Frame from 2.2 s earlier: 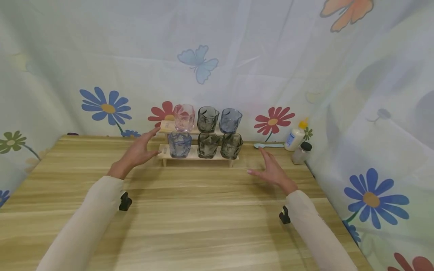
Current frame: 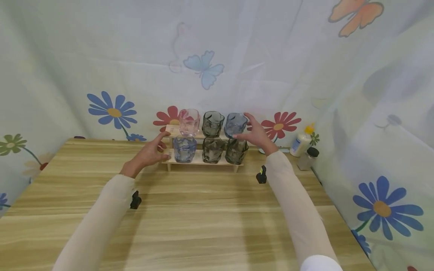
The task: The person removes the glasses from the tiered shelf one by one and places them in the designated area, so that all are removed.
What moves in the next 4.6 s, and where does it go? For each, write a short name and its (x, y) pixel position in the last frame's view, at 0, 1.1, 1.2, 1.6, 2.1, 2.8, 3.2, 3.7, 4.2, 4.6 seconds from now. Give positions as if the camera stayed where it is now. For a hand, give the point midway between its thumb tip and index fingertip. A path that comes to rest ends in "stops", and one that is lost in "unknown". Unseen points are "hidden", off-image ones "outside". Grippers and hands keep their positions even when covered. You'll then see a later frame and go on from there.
blue glass tumbler: (235, 125) (235, 125) (235, 125) (236, 125) (241, 124) (252, 128) (259, 134) (261, 145) (264, 155) (263, 165)
right hand: (234, 124) (228, 122) (227, 122) (229, 122) (235, 120) (245, 124) (252, 130) (254, 140) (257, 150) (256, 160)

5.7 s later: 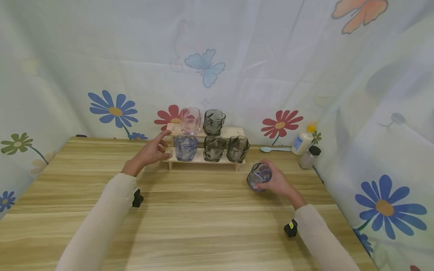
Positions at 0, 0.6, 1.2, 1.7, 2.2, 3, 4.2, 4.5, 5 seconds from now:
right hand: (252, 172) (253, 173) (252, 172) (252, 158) (241, 137) (224, 125) (207, 119) stops

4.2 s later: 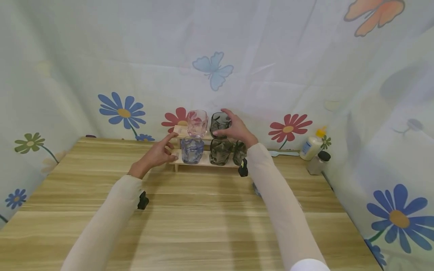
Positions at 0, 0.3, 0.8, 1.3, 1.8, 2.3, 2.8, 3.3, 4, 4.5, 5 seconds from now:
dark gray glass tumbler: (220, 125) (220, 126) (220, 125) (221, 125) (226, 122) (234, 120) (240, 122) (247, 126) (260, 137) (271, 146) (282, 153)
right hand: (214, 121) (212, 121) (212, 122) (213, 121) (218, 118) (225, 116) (231, 119) (237, 122) (251, 133) (261, 141) (274, 148)

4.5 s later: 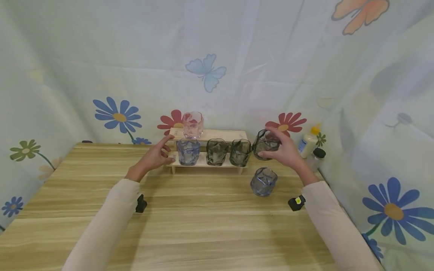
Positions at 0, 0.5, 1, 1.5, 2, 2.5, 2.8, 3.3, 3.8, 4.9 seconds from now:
dark gray glass tumbler: (266, 145) (277, 151) (285, 158) (289, 166) (287, 175) stops
right hand: (256, 140) (269, 147) (278, 154) (281, 162) (279, 170) (277, 173) (277, 174) (277, 175) (276, 175) (271, 155)

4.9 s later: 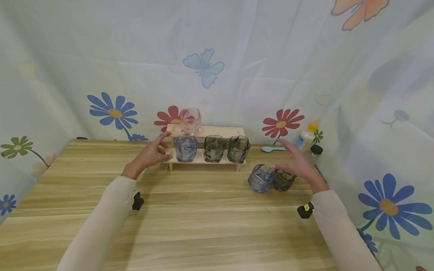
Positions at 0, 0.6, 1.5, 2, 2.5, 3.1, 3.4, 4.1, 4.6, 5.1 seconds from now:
right hand: (269, 152) (243, 135) (219, 123) (205, 121) (192, 120) (188, 120) (186, 120) (182, 119) stops

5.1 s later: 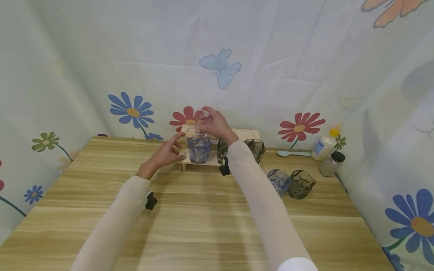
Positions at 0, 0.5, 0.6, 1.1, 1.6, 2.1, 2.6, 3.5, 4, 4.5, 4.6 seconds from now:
pink glass tumbler: (203, 122) (203, 122) (203, 122) (206, 120) (216, 118) (227, 119) (240, 124) (269, 135) (282, 142) (295, 146) (298, 147)
right hand: (196, 119) (196, 120) (196, 120) (199, 117) (208, 115) (219, 117) (231, 121) (259, 131) (272, 136) (284, 142) (288, 143)

